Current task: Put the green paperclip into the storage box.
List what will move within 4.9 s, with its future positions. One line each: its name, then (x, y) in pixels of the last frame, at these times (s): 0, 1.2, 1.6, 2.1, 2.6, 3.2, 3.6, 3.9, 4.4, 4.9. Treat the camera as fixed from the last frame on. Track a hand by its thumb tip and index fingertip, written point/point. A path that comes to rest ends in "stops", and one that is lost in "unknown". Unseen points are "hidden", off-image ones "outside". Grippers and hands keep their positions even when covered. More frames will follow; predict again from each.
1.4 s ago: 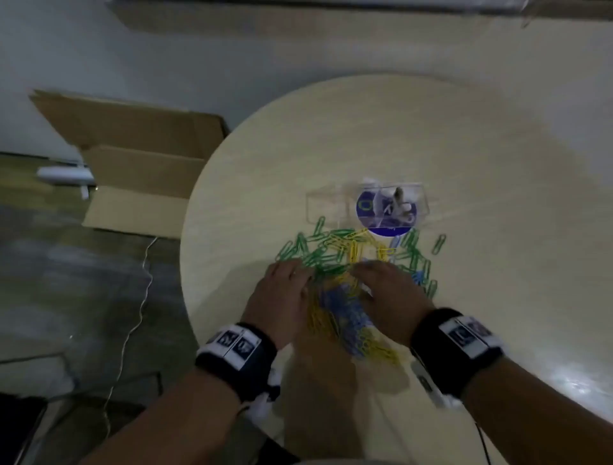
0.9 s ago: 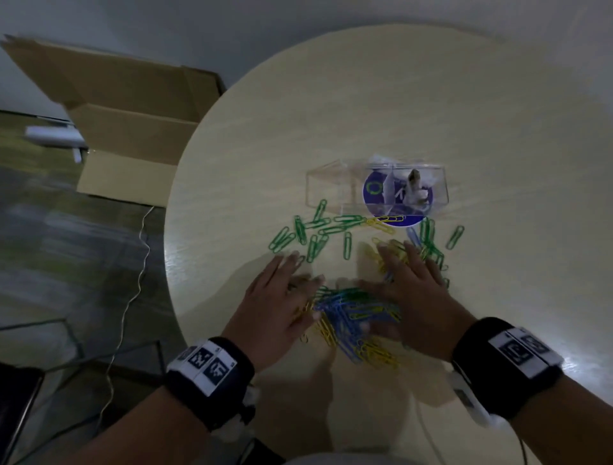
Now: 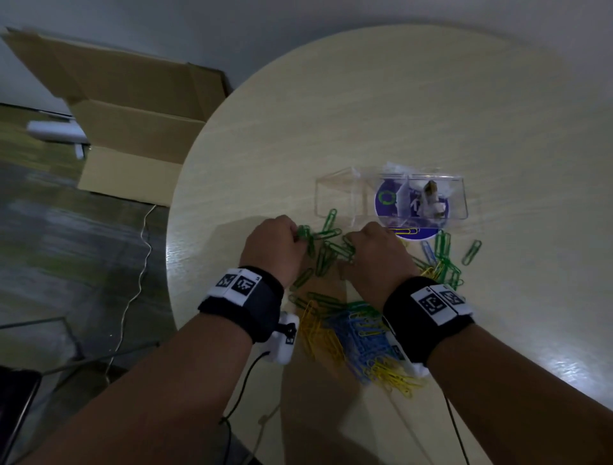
pile of mixed colored paperclips: (356, 337) (356, 337) (356, 337) (356, 337) (356, 337) (356, 337) (356, 337) (356, 337) (360, 345) (369, 361)
bunch of green paperclips: (304, 233) (369, 204) (369, 203) (369, 203) (369, 203) (369, 203) hidden hidden hidden hidden
bunch of green paperclips: (342, 249) (390, 198) (382, 203) (382, 203) (382, 203) (382, 203) hidden hidden hidden hidden
green paperclip: hidden hidden (290, 244) (290, 241) (313, 226) (343, 207) (366, 193) hidden hidden hidden
pair of green paperclips: (329, 226) (329, 226) (329, 226) (325, 227) (353, 257) (359, 270) (400, 198) hidden hidden hidden
left hand: (303, 235)/(295, 230) (366, 183)/(362, 180) (315, 298)/(323, 280) (289, 249)/(284, 245) (293, 252)/(295, 244) (311, 273)/(304, 267) (366, 200)/(362, 205) (323, 244)/(326, 241) (322, 354)/(329, 319) (330, 386)/(338, 359)
right hand: (340, 260)/(351, 248) (398, 197)/(400, 198) (381, 284)/(376, 256) (349, 259)/(322, 225) (365, 257)/(361, 254) (368, 280)/(370, 271) (411, 197)/(411, 200) (408, 257)/(402, 248) (367, 432)/(362, 376) (356, 309)/(357, 270)

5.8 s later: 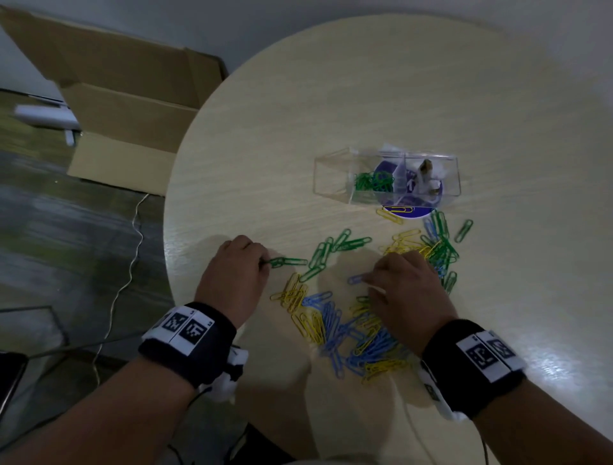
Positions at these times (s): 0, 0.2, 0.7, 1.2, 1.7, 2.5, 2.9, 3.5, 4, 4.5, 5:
pile of mixed colored paperclips: (350, 331) (350, 331) (350, 331) (350, 331) (350, 331) (366, 319) (382, 315) (382, 315) (382, 315) (382, 324) (378, 338)
bunch of green paperclips: (283, 262) (283, 251) (310, 245) (318, 246) (371, 177) hidden hidden hidden hidden hidden hidden
bunch of green paperclips: (352, 244) (353, 244) (355, 242) (370, 244) (388, 179) hidden hidden hidden hidden hidden hidden
bunch of green paperclips: hidden hidden hidden hidden hidden (325, 241) (332, 239) (331, 242) (370, 157) hidden hidden
left hand: (266, 266)/(265, 263) (269, 254)/(270, 250) (307, 256)/(306, 244) (310, 253)/(312, 248) (364, 174)/(366, 156) (313, 288)/(317, 272) (325, 250)/(323, 237) (323, 242)/(324, 239) (370, 163)/(369, 165) (358, 333)/(369, 316) (354, 310)/(372, 298)
right hand: (373, 292)/(369, 285) (380, 274)/(368, 258) (365, 246)/(364, 241) (372, 249)/(370, 245) (398, 169)/(401, 171) (404, 288)/(401, 264) (441, 229)/(464, 226) (452, 231)/(453, 228) (417, 174)/(420, 174) (404, 298)/(402, 281) (412, 341)/(399, 311)

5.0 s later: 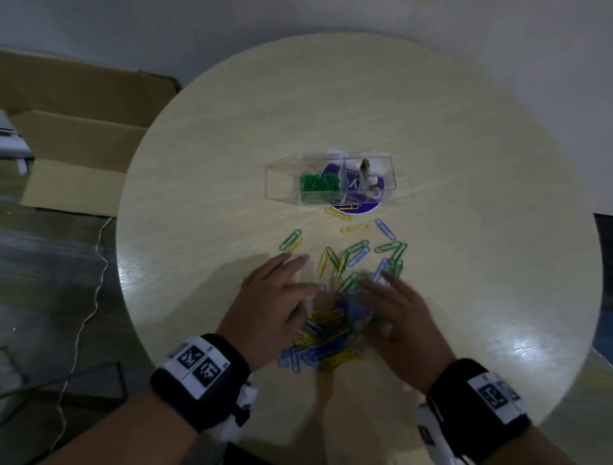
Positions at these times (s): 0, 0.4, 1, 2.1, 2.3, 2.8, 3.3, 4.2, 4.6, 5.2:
pile of mixed colored paperclips: (328, 326) (343, 318) (323, 331) stops
green paperclip: (290, 240) (290, 240) (292, 236) hidden hidden (305, 155) hidden hidden hidden hidden
bunch of green paperclips: (392, 251) (392, 250) hidden (396, 272) (398, 272) hidden hidden hidden hidden hidden
bunch of green paperclips: hidden hidden hidden hidden hidden hidden hidden (291, 281) (293, 284) (386, 285)
left hand: (304, 303)/(321, 290) (322, 308)/(322, 286) (285, 238)/(285, 237) (320, 265)/(315, 260) (318, 274)/(314, 264) (302, 154)/(301, 153) (278, 185)/(283, 179) (233, 277)/(241, 274) (234, 278)/(234, 277) (313, 289)/(331, 272)
right hand: (359, 325)/(347, 300) (400, 280)/(392, 271) (384, 252)/(377, 250) (394, 280)/(395, 270) (396, 285)/(393, 273) (364, 188)/(369, 176) (366, 197)/(361, 187) (342, 332)/(344, 321) (302, 291)/(301, 285) (393, 298)/(379, 279)

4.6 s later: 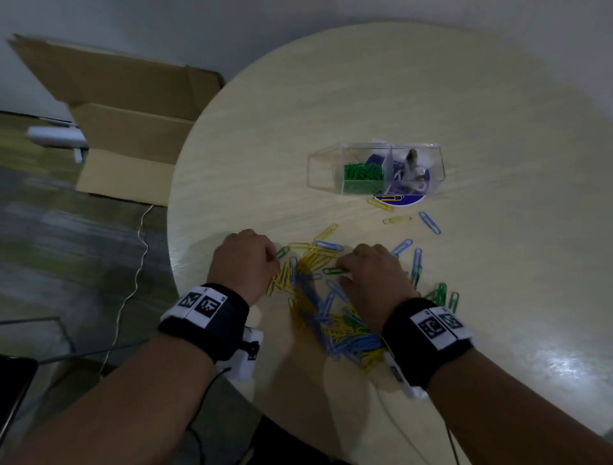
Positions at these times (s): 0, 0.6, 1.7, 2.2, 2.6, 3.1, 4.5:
pile of mixed colored paperclips: (337, 321) (337, 321) (337, 321) (337, 321) (337, 321) (362, 337) (358, 338)
bunch of green paperclips: (282, 252) hidden (369, 252) (352, 177) hidden hidden hidden
bunch of green paperclips: (334, 271) (432, 278) (401, 283) (418, 200) hidden hidden hidden
left hand: (276, 262)/(276, 261) (356, 277)/(375, 261) (354, 266)/(352, 262) (353, 180)/(349, 184) (349, 172)/(349, 169) (349, 357)/(360, 320) (373, 277)/(358, 276)
right hand: (343, 279)/(342, 273) (439, 292)/(424, 271) (400, 285)/(412, 284) (420, 209)/(429, 214) (410, 178)/(403, 177) (381, 371)/(379, 329) (436, 304)/(444, 297)

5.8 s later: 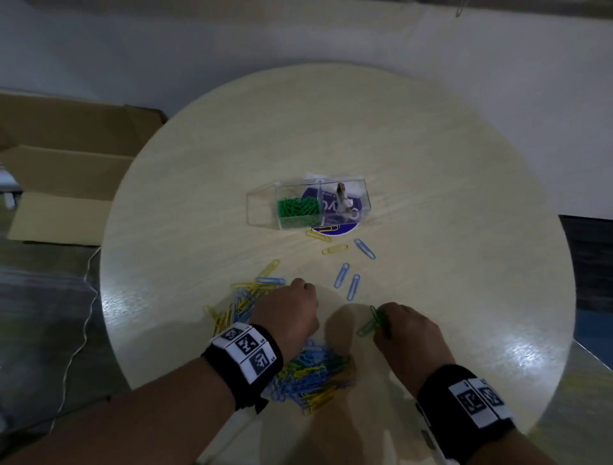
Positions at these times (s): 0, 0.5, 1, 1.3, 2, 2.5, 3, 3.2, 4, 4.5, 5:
pile of mixed colored paperclips: (308, 374) (308, 374) (308, 374) (308, 374) (302, 373) (314, 385) (310, 389) (310, 389) (310, 389) (310, 389) (331, 375)
bunch of green paperclips: (374, 321) (368, 221) hidden hidden hidden hidden hidden hidden hidden hidden hidden
pair of green paperclips: hidden hidden hidden hidden (301, 341) (306, 337) (286, 328) (286, 328) (289, 328) (289, 334) hidden
green paperclip: hidden hidden hidden hidden (316, 311) (317, 304) (327, 285) (327, 285) (319, 273) hidden hidden
green paperclip: hidden hidden hidden hidden hidden (339, 349) (336, 347) (348, 349) (348, 349) (346, 343) (356, 344)
left hand: (313, 306)/(309, 299) (309, 275)/(309, 271) (276, 194)/(274, 187) (262, 342)/(275, 331) (264, 361)/(279, 335) (281, 380)/(299, 357) (270, 400)/(282, 386) (266, 371)/(275, 364) (286, 336)/(279, 333) (279, 348)/(281, 341) (320, 399)/(321, 389)
right hand: (378, 331)/(378, 318) (371, 230)/(370, 218) (317, 196)/(318, 205) (339, 330)/(326, 319) (324, 418)/(317, 375) (340, 332)/(329, 306) (352, 364)/(348, 360) (366, 346)/(359, 342) (324, 273)/(325, 272) (361, 350)/(356, 344) (364, 357)/(359, 343)

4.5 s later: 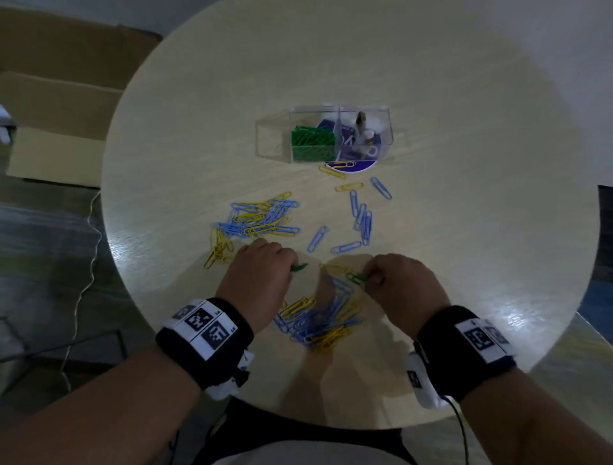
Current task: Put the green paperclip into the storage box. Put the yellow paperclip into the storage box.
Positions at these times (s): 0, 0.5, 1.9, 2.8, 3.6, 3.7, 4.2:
pile of mixed colored paperclips: (318, 320) (337, 309) (295, 292) stops
yellow paperclip: hidden hidden hidden hidden (248, 200) (244, 196) (213, 193)
left hand: (287, 280)/(289, 273) (327, 328)/(329, 319) (302, 113)/(295, 118) (233, 246)/(246, 233) (225, 213)/(242, 204) (217, 214)/(232, 204) (211, 223)/(214, 211)
right hand: (370, 286)/(365, 280) (374, 292)/(370, 277) (332, 114)/(335, 126) (308, 232)/(302, 212) (296, 214)/(281, 198) (292, 221)/(277, 202) (283, 207)/(287, 192)

